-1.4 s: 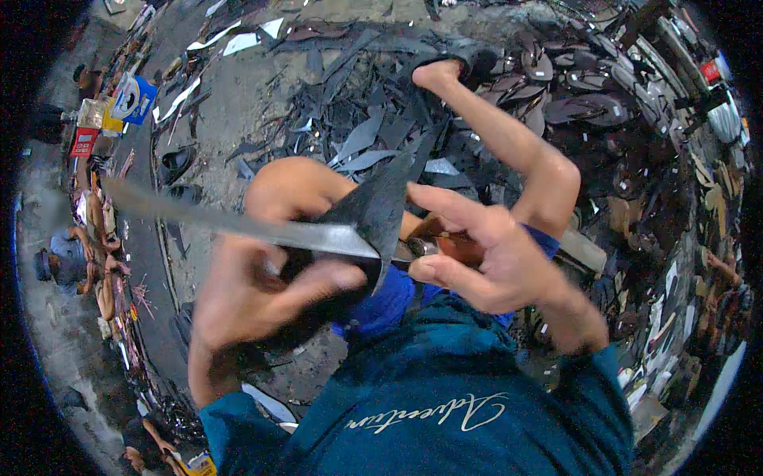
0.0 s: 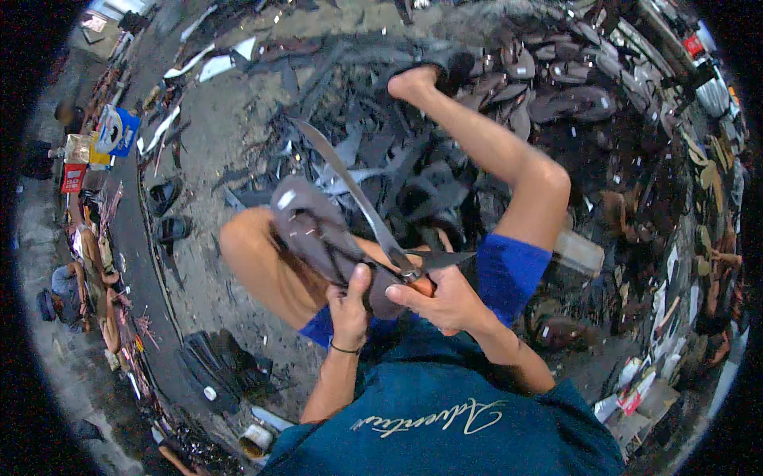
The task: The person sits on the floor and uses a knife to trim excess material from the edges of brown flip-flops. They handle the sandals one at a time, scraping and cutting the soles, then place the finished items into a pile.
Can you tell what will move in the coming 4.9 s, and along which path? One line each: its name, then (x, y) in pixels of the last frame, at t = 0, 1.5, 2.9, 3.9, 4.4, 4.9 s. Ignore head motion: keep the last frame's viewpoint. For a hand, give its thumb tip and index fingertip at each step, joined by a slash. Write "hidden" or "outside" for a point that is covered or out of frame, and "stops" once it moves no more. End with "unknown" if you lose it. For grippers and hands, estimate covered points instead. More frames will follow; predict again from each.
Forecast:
long knife with orange handle: (370, 214) (392, 94) (324, 223) (314, 125) (394, 110) (435, 117)
brown flip-flop: hidden (265, 99) (249, 282) (226, 234) (377, 264) (393, 241)
long black rubber sheet: hidden (341, 65) (353, 115) stops
left hand: (359, 266)/(362, 256) (248, 128)/(244, 117) (282, 238)/(272, 225) (223, 184)/(218, 174) (360, 217)/(356, 194) (407, 275)/(379, 247)
right hand: (401, 281)/(398, 262) (369, 138)/(369, 151) (368, 263)/(376, 244) (304, 274)/(303, 190) (399, 225)/(396, 204) (428, 171)/(431, 165)

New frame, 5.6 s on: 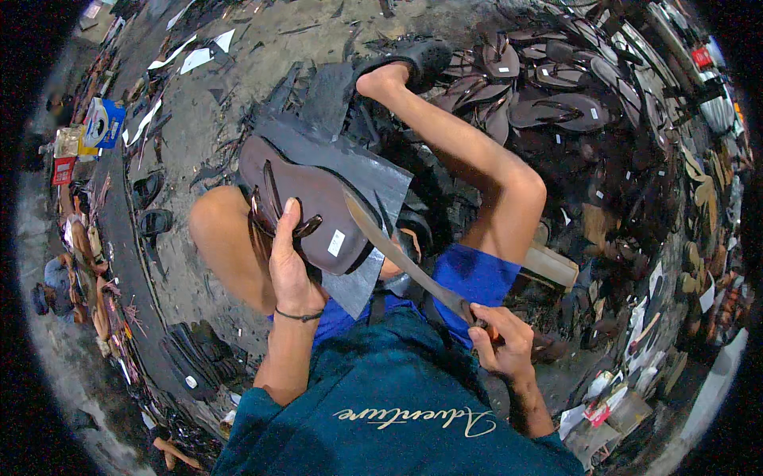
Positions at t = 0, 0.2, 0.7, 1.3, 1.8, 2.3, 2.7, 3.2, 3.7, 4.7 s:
long knife with orange handle: (405, 262) (390, 269) (317, 262) (297, 256) (292, 164) (319, 292) (309, 305) (251, 308) (278, 232) (387, 306)
brown flip-flop: (304, 205) (298, 219) (292, 261) (293, 269) (287, 279) (255, 326) (269, 343) (284, 356) (270, 273) (290, 255)
left hand: (292, 206)/(309, 191) (288, 225)/(302, 210) (291, 274)/(298, 252) (281, 284)/(295, 268) (309, 321)/(298, 283) (219, 261)/(230, 243) (246, 297)/(255, 279) (289, 327)/(294, 302) (287, 277)/(312, 264) (283, 250)/(315, 236)
right hand: (469, 327)/(475, 307) (449, 328)/(456, 306) (378, 308)/(370, 280) (353, 296)/(345, 274) (291, 190)/(296, 196) (378, 328)/(374, 306) (385, 337)/(381, 308) (322, 328)/(311, 297) (355, 306)/(343, 261) (429, 357)/(435, 338)

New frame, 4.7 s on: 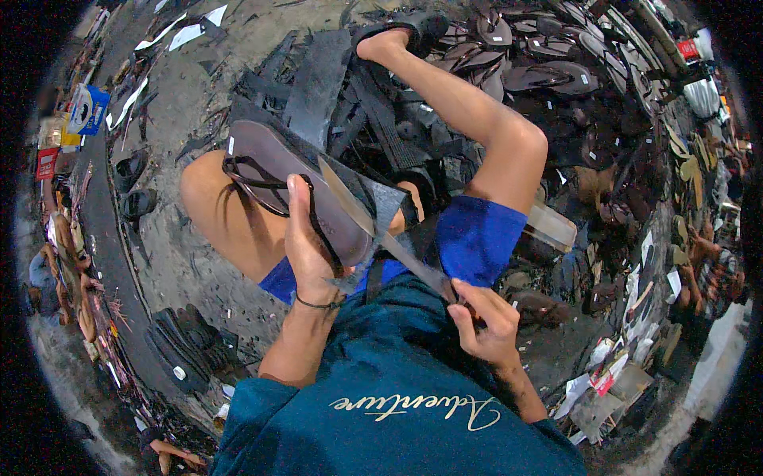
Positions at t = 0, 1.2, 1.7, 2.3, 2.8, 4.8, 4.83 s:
long knife with orange handle: (399, 252) (320, 111) (318, 269) (362, 164) (331, 284) (336, 250) (329, 242)
brown flip-flop: (296, 193) (323, 246) (277, 281) (260, 261) (295, 327) (273, 227) (275, 223)
left hand: (289, 184)/(322, 174) (330, 282)/(331, 254) (206, 194)/(224, 188) (219, 196)/(228, 174) (301, 311)/(303, 282) (291, 267)/(299, 242) (294, 267)/(299, 241)
right hand: (448, 307)/(454, 284) (329, 182)/(343, 186) (395, 301)/(390, 277) (374, 185)/(368, 162) (429, 310)/(424, 277) (372, 285)/(375, 262) (372, 280)/(375, 255)

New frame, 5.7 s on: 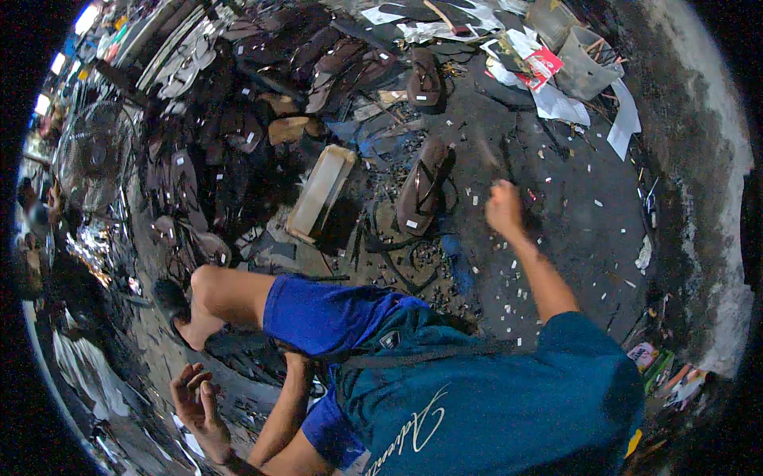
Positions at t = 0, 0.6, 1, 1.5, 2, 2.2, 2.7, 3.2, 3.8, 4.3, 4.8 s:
long knife with orange handle: (491, 161) (546, 168) (546, 179) (544, 181) (543, 199) stops
brown flip-flop: (423, 184) (423, 184) (423, 184) (432, 164) (455, 139) (455, 139) (455, 139) (455, 139) (455, 139) (440, 147) (524, 137)
red and white cardboard piece: (525, 59) (525, 59) (525, 59) (525, 59) (525, 59) (527, 62) (527, 55) (499, 30) (496, 41) (521, 54) (521, 54)
left hand: (201, 380)/(188, 364) (237, 179)/(233, 165) (388, 158)/(379, 141) (444, 177)/(446, 134) (519, 96)/(534, 80) (527, 93)/(539, 77) (525, 67)/(534, 60) (505, 45)/(504, 37) (498, 43)/(490, 32) (476, 144)/(468, 114) (516, 109)/(504, 104)
right hand: (488, 194)/(494, 184) (538, 195)/(551, 196) (538, 202)/(551, 206) (533, 214)/(545, 207) (559, 140)/(569, 130) (549, 117)/(555, 102) (530, 101)/(531, 77) (540, 115)/(544, 100) (544, 84)/(541, 84) (554, 102)/(546, 91) (526, 107)/(522, 84)

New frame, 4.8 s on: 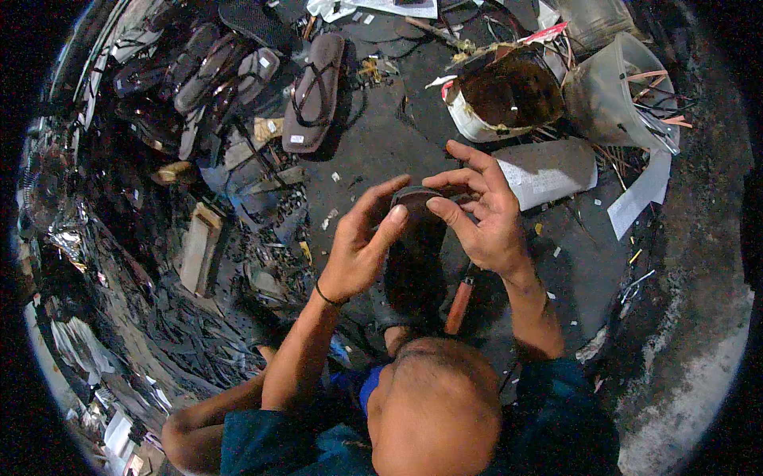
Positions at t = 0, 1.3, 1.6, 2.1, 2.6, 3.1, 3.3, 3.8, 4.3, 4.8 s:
brown flip-flop: (415, 250) (422, 259) (425, 259) (423, 260) (425, 257) (427, 260) (427, 262) (426, 261) (427, 261) (429, 256)
left hand: (405, 211)/(401, 180) (424, 237)/(414, 200) (428, 235)/(413, 200) (422, 233)/(408, 199) (422, 230)/(407, 197) (427, 233)/(411, 199) (426, 232)/(410, 198) (426, 232)/(404, 195) (427, 231)/(400, 196) (426, 230)/(397, 193)
right hand: (431, 205)/(448, 145) (451, 225)/(422, 205) (450, 224)/(419, 201) (442, 219)/(417, 195) (456, 214)/(430, 197) (448, 219)/(419, 198) (438, 227)/(409, 206) (447, 214)/(425, 197) (442, 220)/(429, 206) (465, 200)/(435, 184)

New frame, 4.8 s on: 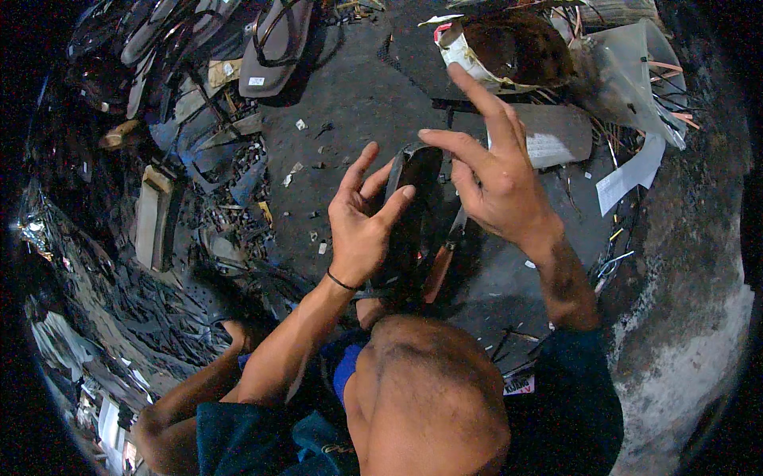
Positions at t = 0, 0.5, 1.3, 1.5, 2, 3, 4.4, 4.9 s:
brown flip-flop: (411, 220) (417, 225) (415, 228) (415, 229) (384, 204) (437, 219) (452, 236) (440, 208)
left hand: (411, 191)/(378, 145) (418, 195)/(386, 149) (416, 194)/(385, 150) (415, 193)/(383, 151) (370, 162)/(332, 109) (420, 201)/(377, 94) (405, 218)/(370, 120) (438, 230)/(424, 169)
right hand: (464, 160)/(431, 138) (452, 171)/(434, 164) (444, 183)/(421, 161) (442, 184)/(420, 164) (531, 178)/(538, 147) (501, 213)/(549, 147) (458, 253)/(560, 150) (475, 210)/(511, 106)

